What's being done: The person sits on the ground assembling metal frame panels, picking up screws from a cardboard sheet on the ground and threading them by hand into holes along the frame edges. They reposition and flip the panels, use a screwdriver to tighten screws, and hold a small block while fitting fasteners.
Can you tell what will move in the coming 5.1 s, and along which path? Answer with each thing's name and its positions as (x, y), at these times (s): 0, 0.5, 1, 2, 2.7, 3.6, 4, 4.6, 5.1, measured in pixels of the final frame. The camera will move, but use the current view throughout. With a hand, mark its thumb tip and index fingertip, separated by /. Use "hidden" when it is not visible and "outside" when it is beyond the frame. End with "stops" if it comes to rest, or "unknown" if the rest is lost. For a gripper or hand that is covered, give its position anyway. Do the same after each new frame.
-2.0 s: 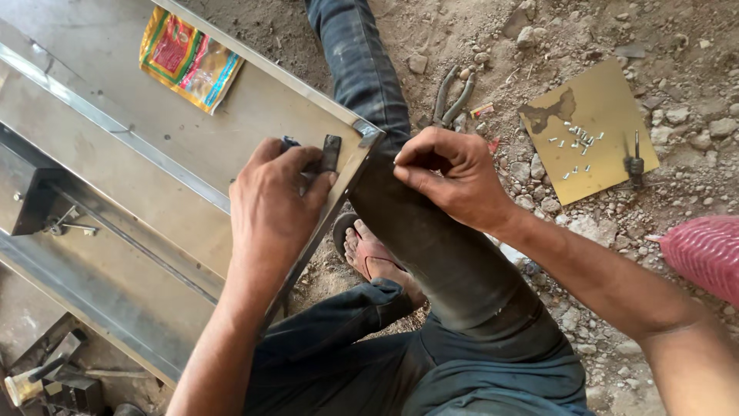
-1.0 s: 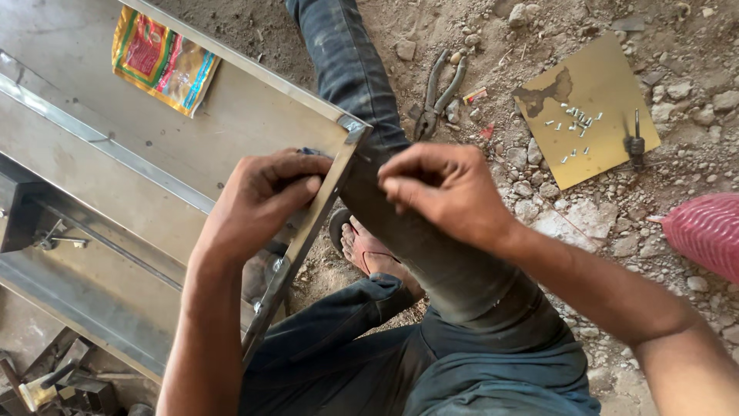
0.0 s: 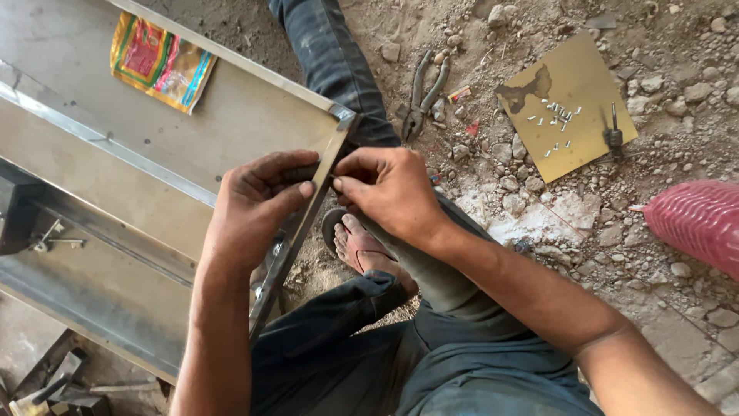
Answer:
small dark metal block: (298, 173) (294, 175) (290, 177) (280, 177) (277, 166) (287, 153) (291, 153) (299, 153) (302, 156)
left hand: (310, 190)/(313, 159) (307, 191)/(308, 161) (306, 196)/(305, 161) (299, 193)/(299, 158) (292, 189)/(298, 151) (301, 170)/(302, 134) (302, 165)/(301, 133) (314, 162)/(308, 136) (316, 167)/(308, 139)
right hand: (338, 181)/(333, 175) (333, 181)/(329, 174) (329, 183)/(327, 177) (314, 182)/(320, 173) (309, 172)/(309, 163) (315, 170)/(320, 158) (313, 167)/(313, 159) (323, 163)/(323, 154) (328, 170)/(332, 160)

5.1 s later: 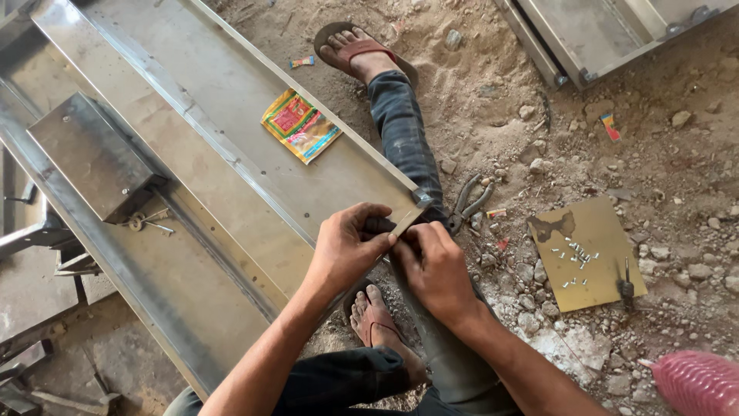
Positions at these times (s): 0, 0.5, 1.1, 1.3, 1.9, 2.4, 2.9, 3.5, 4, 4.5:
small dark metal block: (379, 225) (377, 227) (377, 227) (376, 225) (372, 226) (371, 227) (372, 229) (371, 230) (367, 232) (367, 236)
left hand: (389, 239)/(388, 213) (387, 240)/(386, 209) (385, 243)/(388, 208) (384, 242)/(387, 205) (382, 242)/(382, 210) (382, 244)/(383, 214) (382, 247)/(385, 214) (380, 247)/(382, 217) (376, 248)/(379, 221) (375, 252)/(379, 224)
right hand: (401, 244)/(407, 236) (400, 244)/(405, 236) (398, 244)/(403, 236) (398, 240)/(403, 233) (394, 243)/(399, 236) (394, 242)/(397, 236) (395, 241)/(397, 238) (391, 247)/(395, 240) (387, 247)/(390, 240) (390, 252)/(394, 245)

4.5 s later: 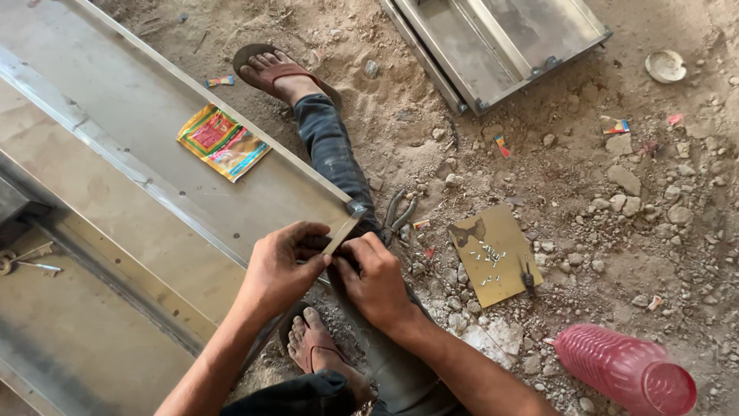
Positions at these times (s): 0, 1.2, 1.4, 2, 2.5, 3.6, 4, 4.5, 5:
steel door panel with lock box and colourful packet: (115, 202) (115, 202) (115, 202) (15, 199) (79, 192) (324, 98) (447, 99) (460, 108) outside
left hand: (324, 257)/(325, 230) (320, 251)/(324, 228) (322, 250)/(324, 230) (339, 260)/(331, 247) (137, 255)/outside (208, 246)/(215, 239) (325, 204)/(328, 214) (343, 258)/(289, 236) outside
right hand: (339, 255)/(342, 247) (338, 250)/(339, 242) (338, 246)/(339, 242) (379, 217)/(384, 199) (331, 190)/(343, 194) (520, 185)/(502, 208) (689, 163)/(629, 202) (549, 296)/(555, 294) outside

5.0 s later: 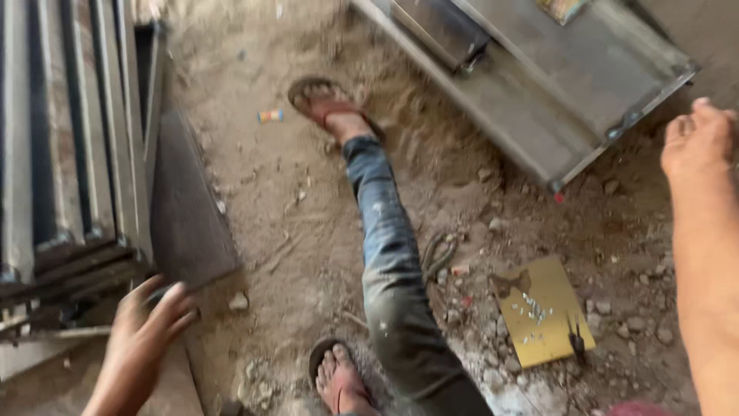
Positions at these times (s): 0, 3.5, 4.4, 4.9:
steel door panel with rust spots: hidden (112, 170) outside (44, 334)
right hand: (703, 79)/(718, 89) (489, 144)/(498, 118) (544, 331)/(544, 325) (566, 368)/(562, 356)

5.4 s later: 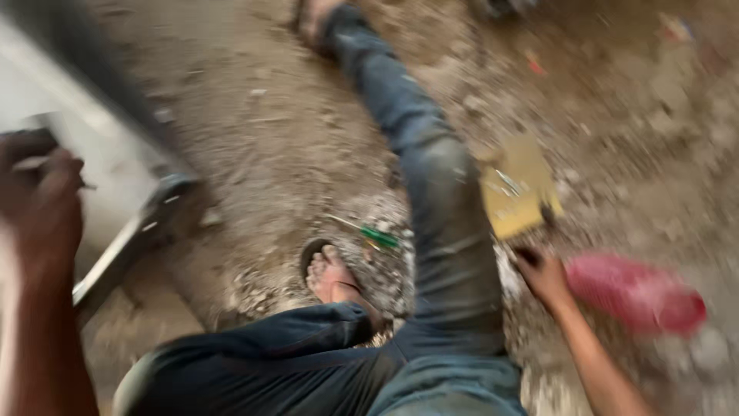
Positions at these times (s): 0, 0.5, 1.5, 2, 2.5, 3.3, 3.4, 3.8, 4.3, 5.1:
T-handle tap wrench: (547, 215) (552, 216) (361, 266) (337, 248) (325, 262) (323, 276) (311, 279) (349, 282) (325, 279) (346, 282)
small dark metal hinge block: (35, 141) (276, 261) (286, 244) (260, 223) (237, 238) (253, 283) hidden hidden hidden hidden
left hand: (79, 157)/(75, 155) (269, 249)/(282, 225) (270, 228)/(302, 201) (272, 215)/(284, 191) (281, 246)/(275, 221) (285, 253)/(302, 258) (300, 250)/(311, 259) (318, 254)/(320, 262) (290, 247)/(292, 254) (315, 247)/(310, 259)
right hand: (514, 253)/(515, 247) (546, 215)/(562, 213) (345, 267)/(332, 240) (329, 252)/(318, 228) (325, 263)/(311, 245) (341, 301)/(307, 258) (351, 297)/(310, 274) (350, 291)/(348, 284) (347, 274)/(320, 249) (355, 301)/(342, 300)

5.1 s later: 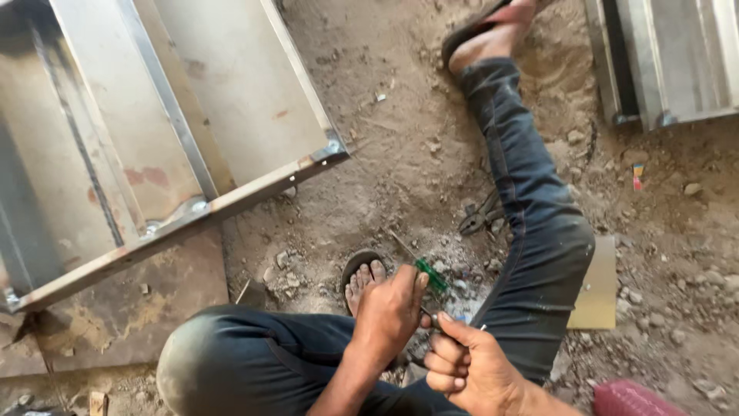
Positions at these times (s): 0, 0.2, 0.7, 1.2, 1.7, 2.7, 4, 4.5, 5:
T-handle tap wrench: (436, 324) (434, 316) (427, 314) (434, 302) (425, 308) hidden hidden (450, 362) (422, 283)
left hand: (424, 276)/(411, 285) (408, 270)/(398, 280) (407, 270)/(399, 281) (401, 263)/(395, 275) (413, 268)/(403, 280) (416, 274)/(417, 295) (430, 286)/(418, 296) (452, 331)/(436, 330) (412, 236)/(392, 252)
right hand: (441, 348)/(423, 339) (445, 330)/(429, 309) (433, 315)/(422, 298) (462, 296)/(453, 282) (434, 319)/(429, 303) (448, 322)/(429, 304) (455, 353)/(434, 330) (457, 361)/(438, 358) (427, 303)/(420, 276)

